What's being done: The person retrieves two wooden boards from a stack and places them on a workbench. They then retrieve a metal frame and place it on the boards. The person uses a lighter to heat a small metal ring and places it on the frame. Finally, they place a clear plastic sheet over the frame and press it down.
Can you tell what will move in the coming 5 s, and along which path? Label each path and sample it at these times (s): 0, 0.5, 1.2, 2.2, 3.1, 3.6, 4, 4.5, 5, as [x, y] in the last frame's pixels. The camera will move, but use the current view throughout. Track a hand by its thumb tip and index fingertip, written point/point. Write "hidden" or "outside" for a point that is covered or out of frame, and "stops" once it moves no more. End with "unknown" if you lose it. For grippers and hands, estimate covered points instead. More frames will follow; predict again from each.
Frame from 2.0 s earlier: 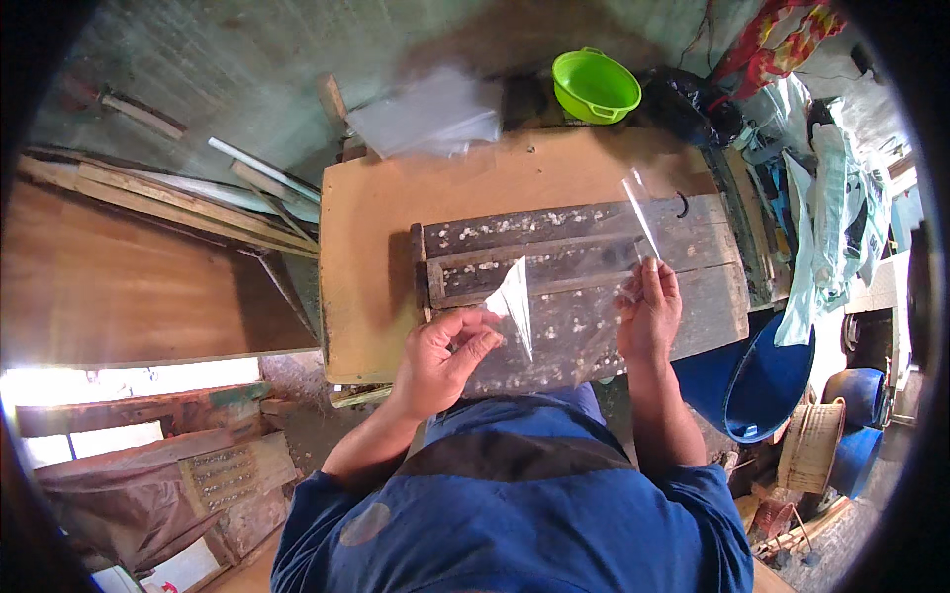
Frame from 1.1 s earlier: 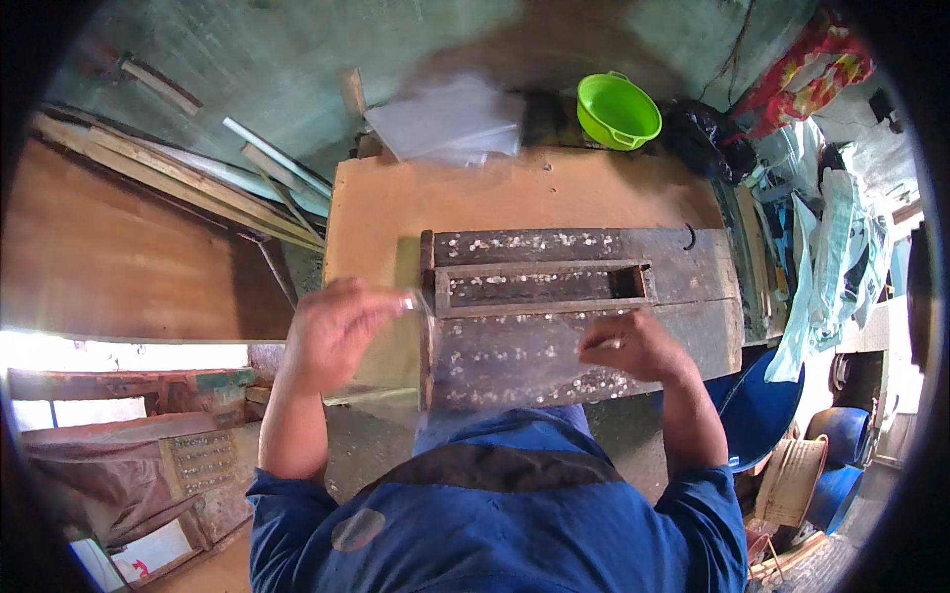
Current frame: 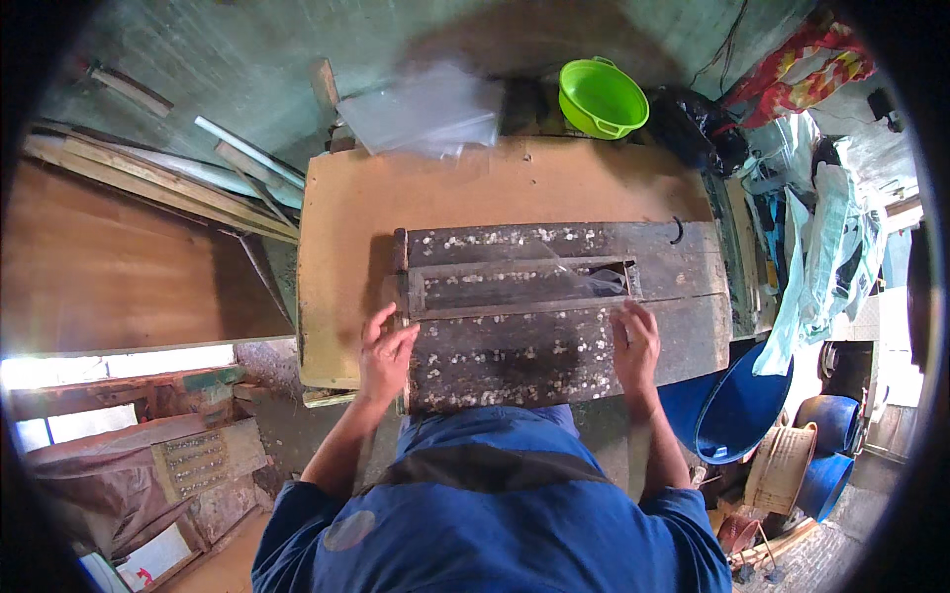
clear plastic sheet: [517, 279] [514, 234] [523, 286] stops
left hand: [414, 336]/[415, 327] [377, 276]/[375, 264] [420, 339]/[426, 325] [433, 345]/[414, 306] [444, 362]/[429, 321] [446, 360]/[426, 318] [445, 339]/[427, 300] [448, 329]/[432, 297] [457, 318]/[438, 291]
right hand: [619, 319]/[620, 310] [669, 245]/[671, 234] [623, 326]/[620, 305] [628, 300]/[639, 283] [582, 343]/[599, 303] unknown

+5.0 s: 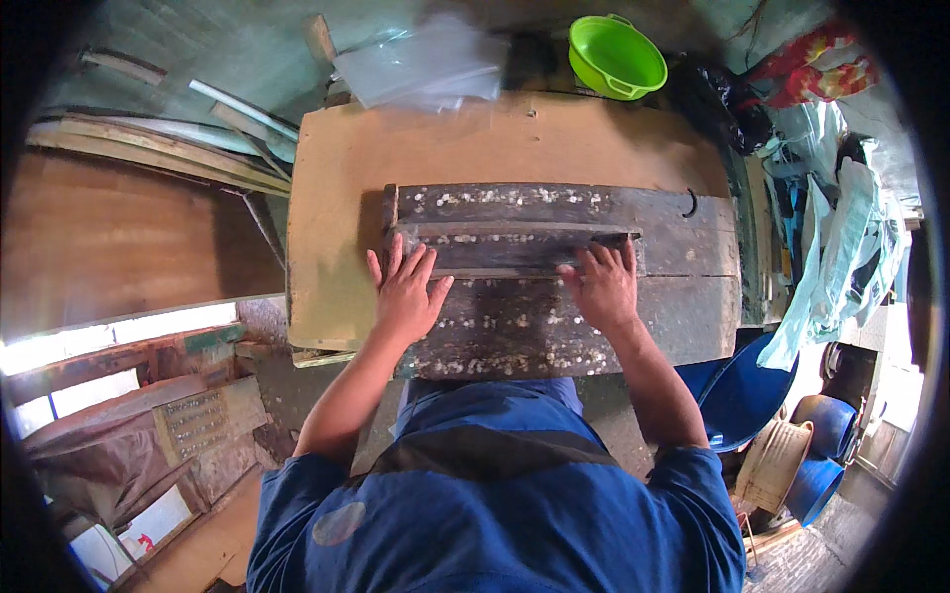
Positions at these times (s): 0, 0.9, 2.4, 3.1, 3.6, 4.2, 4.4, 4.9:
left hand: [446, 281]/[429, 252] [407, 266]/[377, 233] [400, 266]/[381, 246] [390, 267]/[370, 250] [504, 272]/[494, 244] [487, 271]/[462, 245] [485, 274]/[460, 250] [463, 319]/[436, 275]
right hand: [564, 271]/[583, 251] [437, 290]/[447, 261] [431, 291]/[438, 263] [523, 274]/[535, 252] [571, 283]/[587, 255] [570, 283]/[584, 254] [562, 282]/[576, 255] [434, 291]/[443, 256]

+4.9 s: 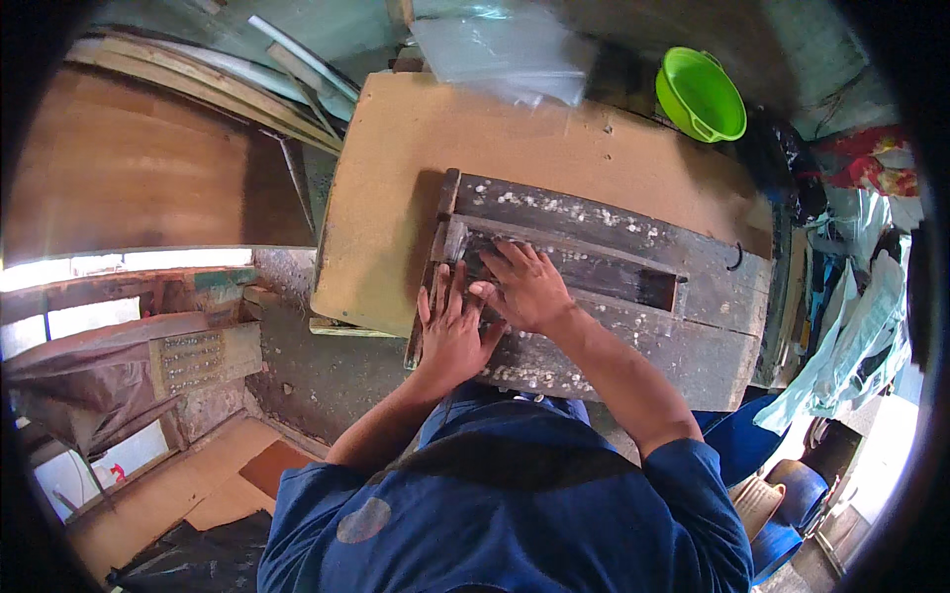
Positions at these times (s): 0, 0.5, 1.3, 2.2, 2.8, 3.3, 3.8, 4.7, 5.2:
wooden-handled tool: hidden hidden hidden hidden hidden hidden [782, 344] [512, 385] [494, 407]
left hand: [501, 323]/[483, 273] [495, 324]/[474, 277] [508, 275]/[501, 228] unknown
right hand: [479, 290]/[493, 254] [463, 281]/[477, 248] [608, 284]/[635, 248] [656, 300]/[685, 272] [778, 355]/[783, 354] [778, 352]/[779, 353] [780, 358]/[779, 359] [555, 410]/[547, 402] [526, 405]/[516, 394]

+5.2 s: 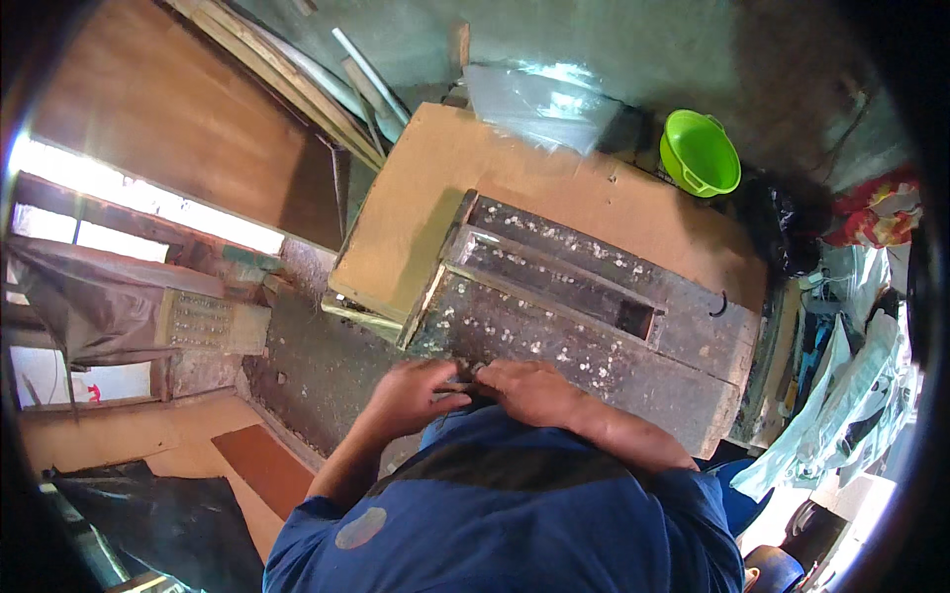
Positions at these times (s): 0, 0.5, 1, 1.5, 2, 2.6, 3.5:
wooden-handled tool: [463, 384] [615, 325] [642, 327] [648, 333] stops
green plastic basin: [699, 153] [699, 153] [699, 153] [699, 153] [699, 153] [699, 153] [674, 148]
left hand: [455, 387]/[447, 372] [525, 326]/[527, 290] [535, 360]/[552, 312] [532, 361]/[547, 313] [507, 353]/[511, 303] [436, 314]/[417, 267] [376, 304]/[350, 264]
right hand: [493, 392]/[487, 383] [624, 369]/[617, 364] [633, 355]/[628, 350] [639, 357]/[633, 353] [653, 366]/[644, 363] [702, 321]/[700, 319] [681, 201]/[676, 197]

